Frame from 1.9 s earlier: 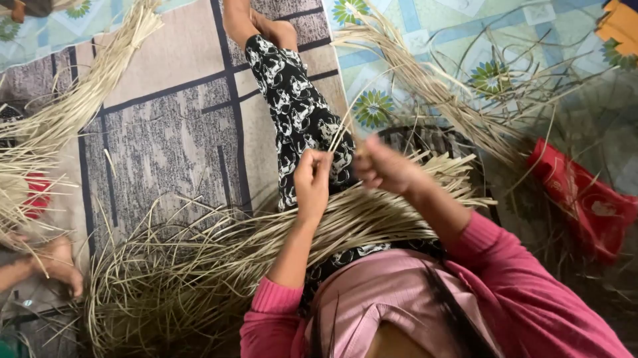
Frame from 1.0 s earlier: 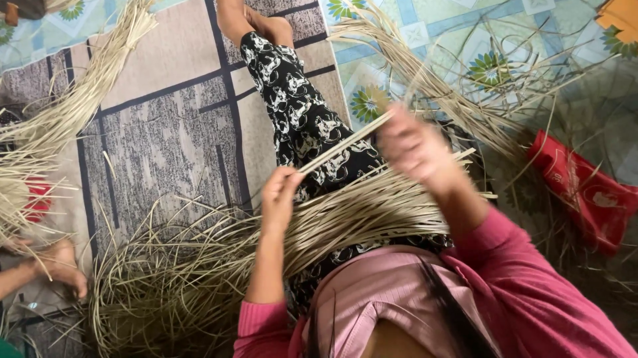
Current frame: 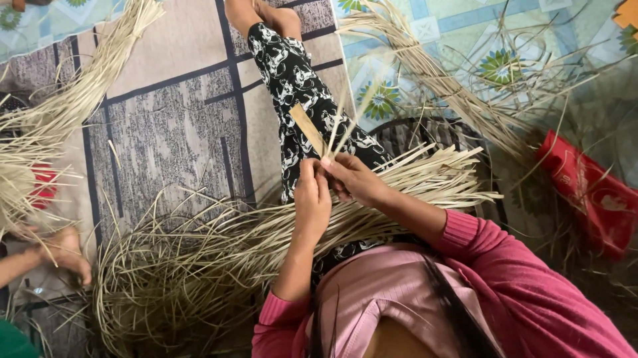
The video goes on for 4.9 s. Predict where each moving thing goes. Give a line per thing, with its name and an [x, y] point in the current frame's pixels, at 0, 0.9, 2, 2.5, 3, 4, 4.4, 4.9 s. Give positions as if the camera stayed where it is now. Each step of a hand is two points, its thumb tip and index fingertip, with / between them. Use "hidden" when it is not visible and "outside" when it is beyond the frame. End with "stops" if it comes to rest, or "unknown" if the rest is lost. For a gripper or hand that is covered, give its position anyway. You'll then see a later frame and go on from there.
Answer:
flat bamboo scraper stick: [311, 133] [431, 70] [321, 139] [336, 133] [448, 68] [303, 159] [377, 91] [312, 158]
pair of thin dried leaf strips: [336, 142] [369, 144] [333, 160] [348, 154] [368, 145] [327, 156] [339, 158] [348, 160]
left hand: [321, 173]/[324, 164] [305, 179]/[310, 180] [330, 159]/[331, 154] [334, 161]/[336, 156] [288, 186]/[289, 184] [324, 186]/[330, 193] [290, 204]/[297, 209] [331, 187]/[337, 195]
right hand: [327, 161]/[329, 172] [451, 88]/[459, 116] [338, 143]/[340, 167] [360, 139]/[371, 162] [469, 83]/[473, 115] [325, 170]/[338, 188] [392, 94]/[397, 123] [331, 174]/[338, 195]

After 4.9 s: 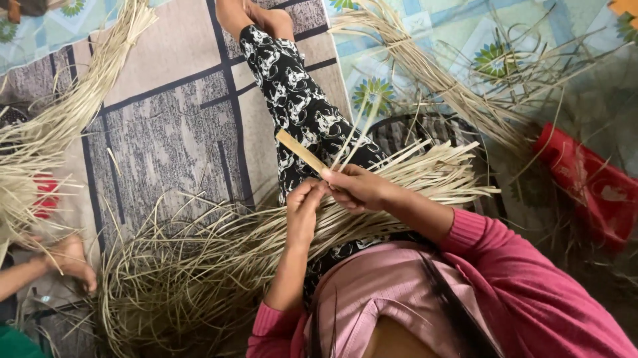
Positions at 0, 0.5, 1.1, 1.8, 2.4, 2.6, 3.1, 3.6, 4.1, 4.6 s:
flat bamboo scraper stick: [306, 156] [379, 80] [309, 142] [305, 157] [376, 95] [437, 4] [313, 116] [304, 134] [412, 46] [329, 126]
pair of thin dried leaf strips: [342, 157] [335, 159] [341, 155] [341, 164] [334, 150] [339, 105] [262, 157] [256, 172] [331, 140] [323, 116]
left hand: [326, 184]/[332, 192] [278, 207]/[285, 213] [322, 180]/[326, 177] [320, 193]/[326, 196] [280, 180]/[287, 184] [261, 159]/[267, 161] [316, 141]/[314, 144] [315, 155]/[315, 156] [292, 162]/[292, 161] [309, 125]/[309, 122]
right hand: [326, 172]/[334, 192] [399, 83]/[402, 115] [324, 167]/[323, 177] [324, 182]/[327, 193] [393, 91]/[410, 113] [452, 15]/[462, 51] [325, 128]/[331, 158] [324, 144]/[339, 172] [436, 58]/[438, 86] [340, 136]/[348, 150]

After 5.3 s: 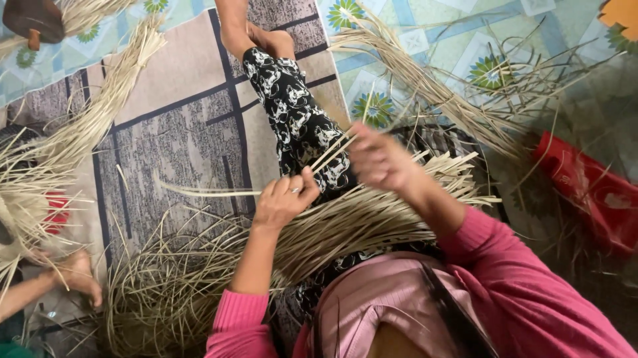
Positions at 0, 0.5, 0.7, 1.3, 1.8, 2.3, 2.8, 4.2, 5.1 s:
flat bamboo scraper stick: [346, 121] [331, 149] [326, 159] [312, 150] [297, 162] [287, 188] [379, 96] [333, 136] [340, 142]
pair of thin dried leaf strips: [329, 155] [298, 141] [313, 139] [318, 187] [329, 172] [325, 183] [339, 171] [295, 138] [339, 175]
left hand: [302, 174]/[303, 172] [290, 174]/[294, 182] [300, 163]/[307, 169] [297, 205]/[302, 210] [242, 224]/[233, 215] [314, 212]/[315, 222] [292, 211]/[294, 217] [296, 164]/[297, 163] [315, 194]/[318, 186]
right hand: [358, 127]/[371, 144] [406, 55]/[405, 93] [337, 165]/[344, 185] [334, 157]/[352, 183] [314, 184]/[329, 202] [312, 201]/[329, 220] [407, 102]/[411, 134] [347, 156]/[351, 168] [353, 147]/[361, 157]

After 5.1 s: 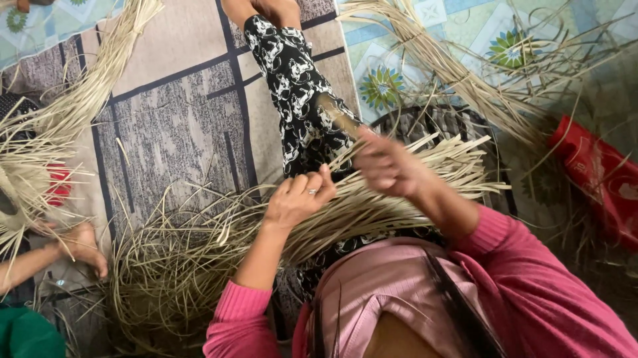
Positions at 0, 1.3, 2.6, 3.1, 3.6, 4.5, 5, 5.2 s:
flat bamboo scraper stick: [344, 121] [333, 121] [392, 70] [319, 130] [414, 59] [321, 138] [422, 74] [372, 113]
pair of thin dried leaf strips: [343, 156] [347, 144] [311, 130] [339, 154] [337, 161] [349, 153] [311, 136] [340, 136]
left hand: [318, 176]/[321, 167] [334, 154]/[338, 150] [303, 148]/[305, 151] [330, 166]/[334, 174] [251, 214]/[254, 214] [336, 177]/[341, 182] [301, 152]/[304, 160] [322, 159]/[327, 163]
right hand: [358, 127]/[366, 137] [348, 129]/[352, 156] [391, 88]/[403, 107] [338, 145]/[351, 168] [437, 76]/[439, 110] [341, 160]/[350, 178] [403, 91]/[414, 91] [375, 140]/[381, 140]

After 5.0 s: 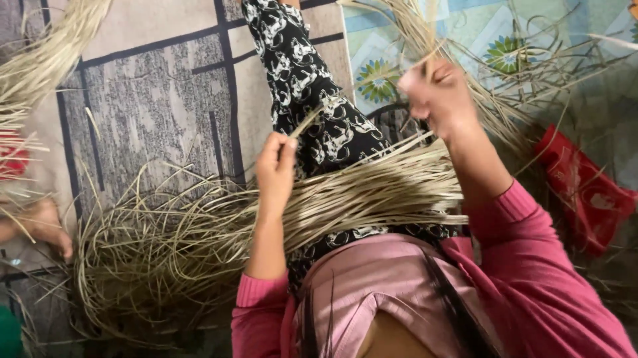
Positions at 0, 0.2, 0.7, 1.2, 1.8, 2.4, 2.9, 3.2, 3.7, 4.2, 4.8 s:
flat bamboo scraper stick: [429, 66] [370, 103] [382, 104] [341, 129] [448, 55] [340, 114] [461, 42] [337, 122] [342, 117] [446, 39] [340, 115]
pair of thin dried leaf strips: [305, 123] [336, 125] [314, 109] [348, 150] [367, 126] [364, 137] [373, 113] [342, 128] [345, 152] [340, 122] [339, 159]
left hand: [293, 140]/[296, 148] [315, 149]/[320, 153] [307, 127]/[314, 137] [350, 159]/[350, 159] [294, 156]/[296, 153] [349, 142]/[349, 142] [306, 153]/[305, 155] [331, 145]/[337, 155] [334, 162]/[337, 171] [281, 168]/[288, 172] [319, 174]/[323, 180]
right hand: [407, 82]/[419, 84] [371, 132]/[377, 132] [389, 128]/[388, 142] [353, 144]/[360, 173] [468, 65]/[463, 94] [354, 127]/[363, 156] [473, 47]/[458, 81] [356, 146]/[360, 160] [361, 131]/[369, 162] [453, 57]/[444, 98] [355, 128]/[364, 152]

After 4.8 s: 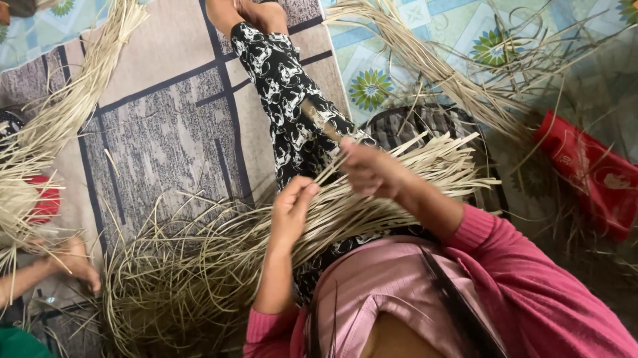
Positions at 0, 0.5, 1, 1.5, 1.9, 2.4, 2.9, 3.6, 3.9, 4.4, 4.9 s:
flat bamboo scraper stick: [327, 127] [327, 120] [313, 144] [350, 127] [333, 136] [313, 146] [326, 137] [319, 134] [315, 133] [350, 111] [406, 75]
pair of thin dried leaf strips: [331, 169] [324, 160] [341, 162] [333, 166] [199, 159] [364, 148] [334, 166] [229, 135] [344, 150] [343, 152] [263, 122]
left hand: [314, 185]/[319, 190] [289, 177]/[282, 159] [331, 184]/[332, 180] [306, 182]/[307, 182] [217, 178]/[215, 183] [324, 169]/[326, 168] [320, 177]/[320, 174] [230, 165]/[233, 164] [327, 159]/[330, 162] [315, 174]/[316, 165] [258, 152]/[266, 154]
right hand: [343, 137]/[354, 160] [341, 147]/[344, 161] [332, 172]/[333, 182] [371, 129]/[381, 160] [439, 122]/[455, 108] [329, 160]/[330, 192] [344, 148]/[360, 173] [372, 135]/[394, 146] [333, 153]/[342, 172] [375, 119]/[387, 147] [410, 104]/[408, 123]

